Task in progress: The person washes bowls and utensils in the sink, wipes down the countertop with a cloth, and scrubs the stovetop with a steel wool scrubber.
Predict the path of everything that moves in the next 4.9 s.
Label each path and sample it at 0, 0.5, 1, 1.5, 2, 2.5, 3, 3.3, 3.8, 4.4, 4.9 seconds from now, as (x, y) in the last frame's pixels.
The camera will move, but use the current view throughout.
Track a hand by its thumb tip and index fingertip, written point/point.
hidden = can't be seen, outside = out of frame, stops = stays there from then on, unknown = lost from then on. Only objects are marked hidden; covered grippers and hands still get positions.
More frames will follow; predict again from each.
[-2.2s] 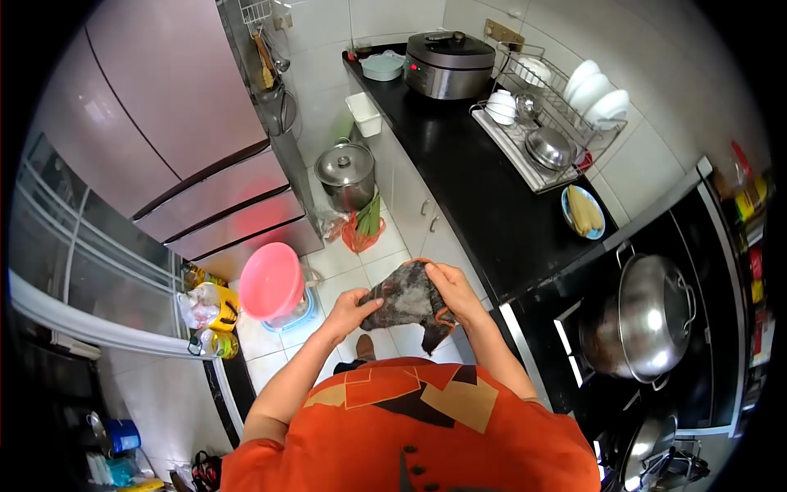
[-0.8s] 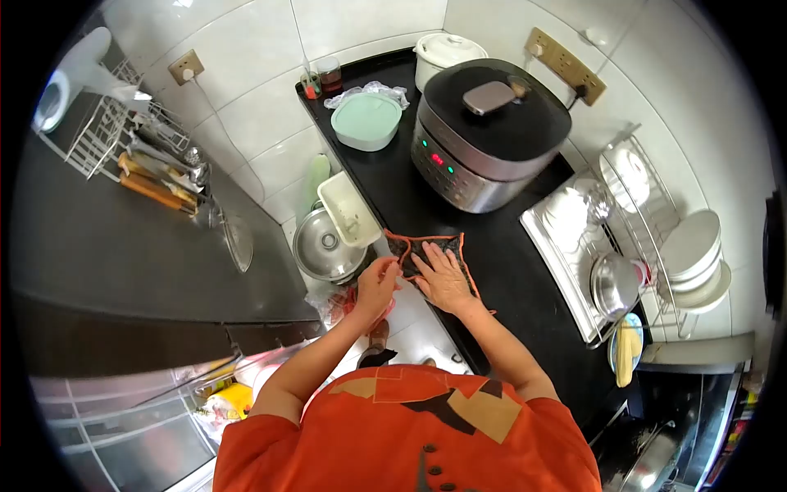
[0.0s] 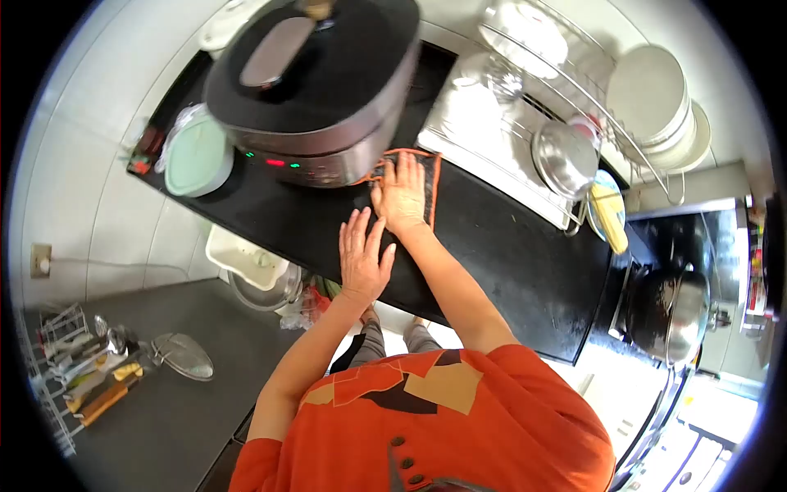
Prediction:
gray cloth with orange trim: (407, 182) (549, 273) (577, 281) (589, 300) (548, 312) (561, 354) (565, 324) (587, 306) (590, 301) (595, 307) (585, 187)
blue plate with two corn cobs: (606, 209) (606, 209) (606, 209) (606, 209) (606, 209) (606, 209) (606, 209) (606, 209) (610, 215) (577, 282) (529, 281)
left hand: (390, 248)/(382, 220) (412, 256)/(409, 231) (455, 280)/(458, 253) (476, 288)/(478, 264) (475, 291)/(478, 269) (438, 328)/(436, 306) (547, 315)/(542, 297) (604, 239)/(591, 232) (597, 223)/(591, 215) (552, 292)/(549, 281) (501, 304)/(499, 290)
right hand: (381, 188)/(395, 164) (536, 271)/(552, 261) (565, 265)/(575, 256) (586, 274)/(600, 268) (529, 307)/(543, 289) (550, 364)/(554, 345) (553, 332)/(563, 315) (575, 315)/(588, 299) (579, 312)/(591, 296) (583, 319)/(594, 305) (579, 189)/(582, 176)

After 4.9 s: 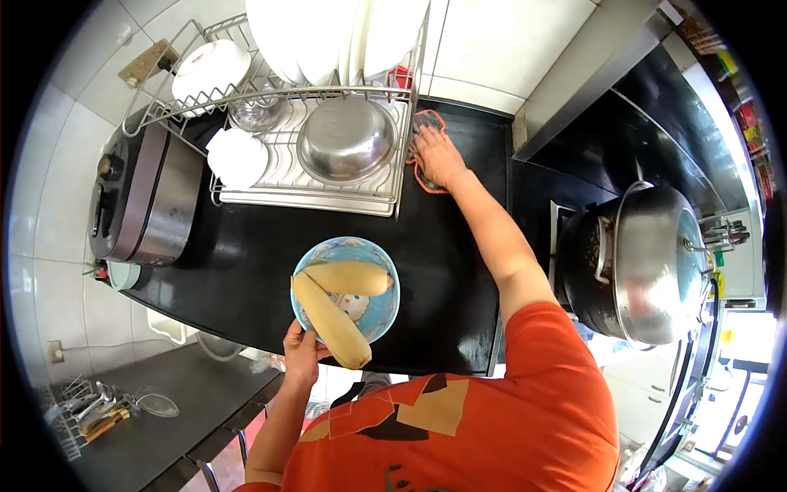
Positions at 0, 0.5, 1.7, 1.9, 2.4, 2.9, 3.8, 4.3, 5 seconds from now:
gray cloth with orange trim: (428, 148) (473, 138) (446, 203) (447, 146) (520, 120) (528, 126) (554, 135) (540, 161) (601, 156)
blue plate with two corn cobs: (346, 293) (350, 289) (331, 297) (331, 302) (407, 285) (441, 252) (451, 223) (455, 199) (452, 157)
left hand: (316, 325)/(316, 311) (321, 323)/(321, 311) (303, 330)/(304, 318) (307, 337)/(307, 325) (370, 316)/(371, 298) (407, 279)/(405, 261) (419, 250)/(417, 237) (428, 221)/(425, 213) (428, 258)/(431, 227)
right hand: (418, 154)/(418, 137) (459, 133)/(479, 128) (417, 209)/(428, 180) (422, 150)/(432, 129) (507, 103)/(514, 97) (510, 139)/(519, 126) (546, 143)/(562, 125) (541, 165)/(550, 154) (592, 142)/(612, 147)

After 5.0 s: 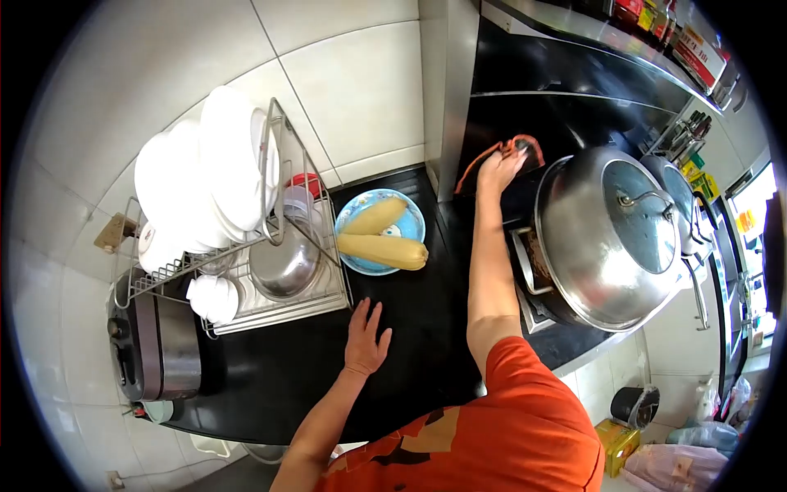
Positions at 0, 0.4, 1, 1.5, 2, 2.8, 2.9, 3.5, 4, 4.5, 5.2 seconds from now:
gray cloth with orange trim: (513, 156) (527, 119) (480, 171) (478, 227) (524, 378) (486, 211) (486, 213) (501, 344) (541, 371) (529, 376) (529, 376)
large steel steamer pot with domed lid: (605, 239) (605, 239) (605, 239) (605, 239) (605, 239) (605, 239) (605, 239) (605, 239) (605, 239) (605, 239) (612, 258)
left hand: (389, 330)/(379, 305) (386, 330)/(379, 306) (384, 328)/(376, 304) (386, 328)/(379, 305) (389, 327)/(381, 305) (389, 328)/(379, 304) (389, 329)/(380, 304) (391, 331)/(381, 308) (401, 355)/(397, 334) (511, 290)/(501, 280) (506, 250)/(506, 258)
right hand: (497, 149)/(520, 140) (507, 106)/(525, 97) (468, 187)/(481, 166) (457, 239)/(467, 223) (502, 399)/(513, 377) (458, 203)/(476, 195) (459, 203)/(476, 195) (483, 355)/(489, 337) (540, 382)/(548, 369) (622, 365)/(614, 352) (685, 216)/(670, 215)

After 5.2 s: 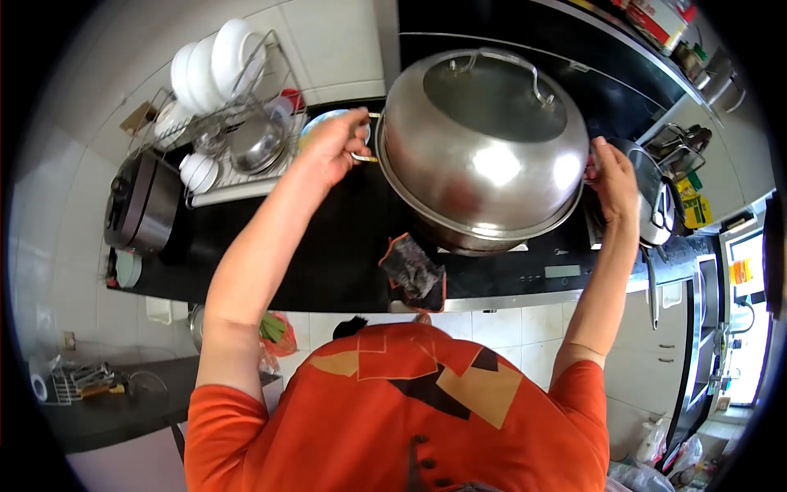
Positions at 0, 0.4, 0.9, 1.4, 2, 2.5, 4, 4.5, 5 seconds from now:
gray cloth with orange trim: (413, 271) (413, 271) (413, 271) (398, 251) (378, 247) stops
large steel steamer pot with domed lid: (482, 148) (300, 201) (244, 234) stops
left hand: (364, 113)/(366, 121) (206, 179)/(209, 189) (181, 225)/(188, 230) (197, 286)/(215, 290) (451, 359)/(454, 355) (561, 370)/(563, 364) (694, 344)/(704, 331) (701, 323)/(709, 313) (697, 319)/(702, 308)
right hand: (597, 138)/(586, 144) (423, 180)/(431, 161) (316, 221)/(333, 200) (402, 266)/(407, 255) (504, 382)/(516, 360) (591, 395)/(600, 383) (698, 380)/(697, 377) (711, 365)/(710, 363) (689, 342)/(693, 336)

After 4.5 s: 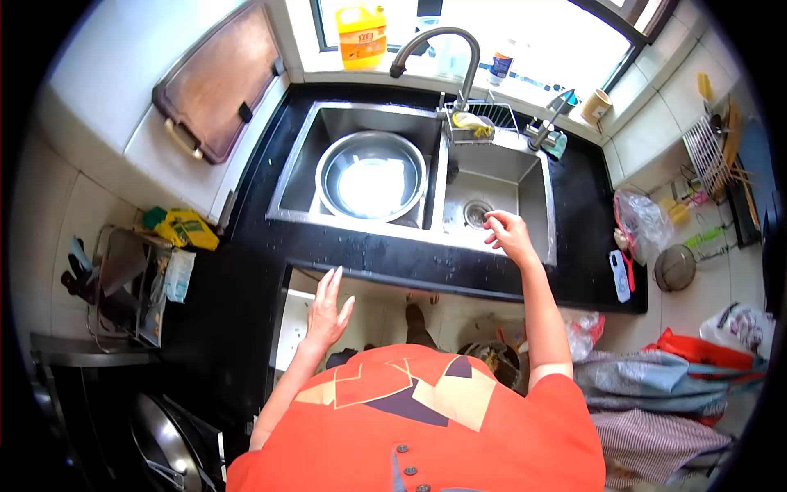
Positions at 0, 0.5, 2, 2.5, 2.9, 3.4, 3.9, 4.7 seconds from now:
steel wool scrubber: hidden hidden (375, 10) (378, 20) (368, 136) (294, 254) outside outside
left hand: (353, 300)/(341, 268) (363, 263)/(350, 237) (370, 3)/outside (362, 1)/outside (313, 163)/(320, 150) (292, 334)/(289, 316) outside outside
right hand: (490, 221)/(485, 216) (449, 180)/(444, 167) (381, 10)/(370, 11) (383, 20)/(374, 20) (373, 129)/(365, 135) (297, 246)/(292, 254) outside outside

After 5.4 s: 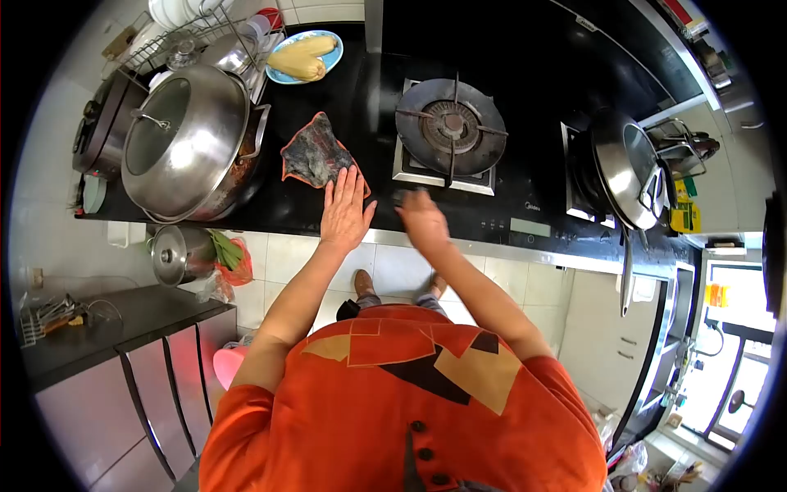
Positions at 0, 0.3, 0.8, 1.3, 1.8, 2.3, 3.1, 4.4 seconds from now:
steel wool scrubber: (402, 198) (478, 208) (481, 220) (476, 228) (479, 199) (416, 211) (382, 137) (363, 98)
left hand: (373, 204)/(360, 174) (369, 201)/(359, 175) (368, 201)/(358, 175) (369, 201)/(359, 176) (354, 198)/(352, 175) (336, 189)/(335, 168) (337, 189)/(335, 168) (357, 147)/(350, 125)
right hand: (404, 210)/(411, 205) (469, 220)/(470, 214) (469, 234)/(472, 222) (479, 238)/(480, 228) (481, 214)/(481, 203) (415, 219)/(412, 215) (379, 154)/(381, 147) (363, 116)/(366, 112)

